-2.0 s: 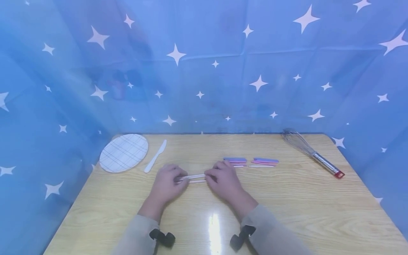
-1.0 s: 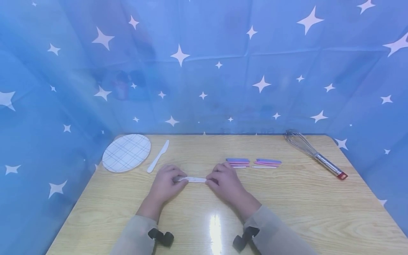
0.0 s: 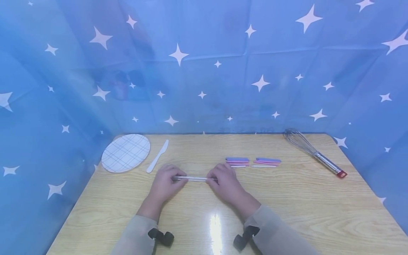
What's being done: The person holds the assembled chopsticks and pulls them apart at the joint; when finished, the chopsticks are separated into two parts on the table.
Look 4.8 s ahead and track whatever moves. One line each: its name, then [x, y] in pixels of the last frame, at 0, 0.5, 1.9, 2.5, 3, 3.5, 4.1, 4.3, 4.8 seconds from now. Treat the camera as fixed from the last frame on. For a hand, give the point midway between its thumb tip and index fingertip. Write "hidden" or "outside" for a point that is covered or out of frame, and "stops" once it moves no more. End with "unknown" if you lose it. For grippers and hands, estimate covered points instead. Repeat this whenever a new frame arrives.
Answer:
white chopstick half: [183, 177] [185, 176] [193, 175] [205, 174] [215, 172] [228, 170] [232, 170] stops
white chopstick half: [205, 178] [207, 177] [217, 175] [228, 173] [239, 172] [251, 171] [256, 170] stops
left hand: [192, 179] [191, 177] [194, 175] [205, 176] [216, 173] [228, 171] stops
right hand: [211, 181] [213, 179] [225, 177] [239, 174] [250, 174] [263, 173] [268, 170] stops

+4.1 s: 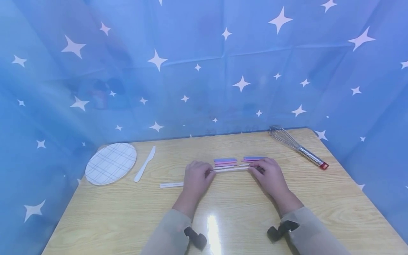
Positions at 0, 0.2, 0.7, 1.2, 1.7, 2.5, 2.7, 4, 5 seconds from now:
white chopstick half: [244, 169] [244, 169] [245, 169] [250, 169] [254, 168] stops
left hand: [220, 171] [218, 170] [219, 171] [219, 171] [219, 170] [218, 170] [217, 170] [197, 181] [194, 184]
right hand: [255, 168] [255, 168] [255, 169] [259, 169] [265, 168] [263, 165] [260, 166] [218, 179] [203, 183]

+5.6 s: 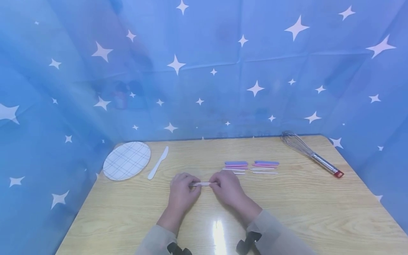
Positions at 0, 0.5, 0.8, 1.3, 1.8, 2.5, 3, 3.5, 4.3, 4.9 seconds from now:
white chopstick half: [191, 184] [192, 183] [194, 182] [196, 182] [198, 183] [208, 182] [220, 177] [225, 176] [240, 174] [239, 175]
white chopstick half: [210, 183] [212, 182] [215, 181] [217, 180] [220, 181] [230, 180] [243, 177] [248, 175] [263, 175] [263, 176]
left hand: [205, 184] [206, 183] [206, 183] [207, 183] [208, 184] [216, 183] [227, 179] [230, 177] [242, 174] [242, 175]
right hand: [216, 185] [217, 184] [222, 182] [225, 182] [227, 181] [237, 182] [249, 178] [255, 177] [271, 177] [272, 177]

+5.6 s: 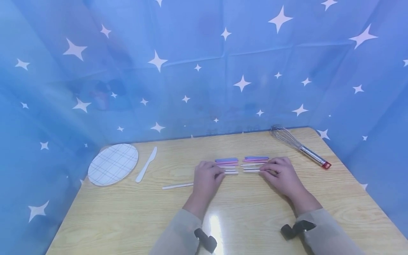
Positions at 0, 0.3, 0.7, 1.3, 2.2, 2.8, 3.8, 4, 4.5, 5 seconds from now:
left hand: [230, 172] [230, 173] [230, 173] [226, 172] [206, 177] [187, 182] [184, 189] stops
right hand: [266, 171] [268, 172] [268, 172] [269, 167] [260, 169] [242, 172] [201, 186] stops

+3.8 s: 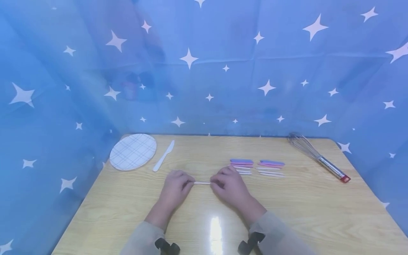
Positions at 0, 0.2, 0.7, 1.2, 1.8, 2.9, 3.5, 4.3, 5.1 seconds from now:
white chopstick half: [191, 183] [192, 183] [193, 182] [192, 181] [195, 182] [198, 182] [215, 182] [235, 181] [243, 174]
white chopstick half: [211, 183] [213, 183] [213, 181] [213, 181] [216, 182] [252, 180] [260, 181] [273, 179] [274, 178]
left hand: [199, 183] [201, 184] [201, 182] [200, 182] [201, 183] [204, 183] [222, 183] [241, 181] [249, 175]
right hand: [216, 183] [215, 185] [217, 182] [217, 183] [221, 183] [256, 182] [264, 183] [279, 180] [278, 180]

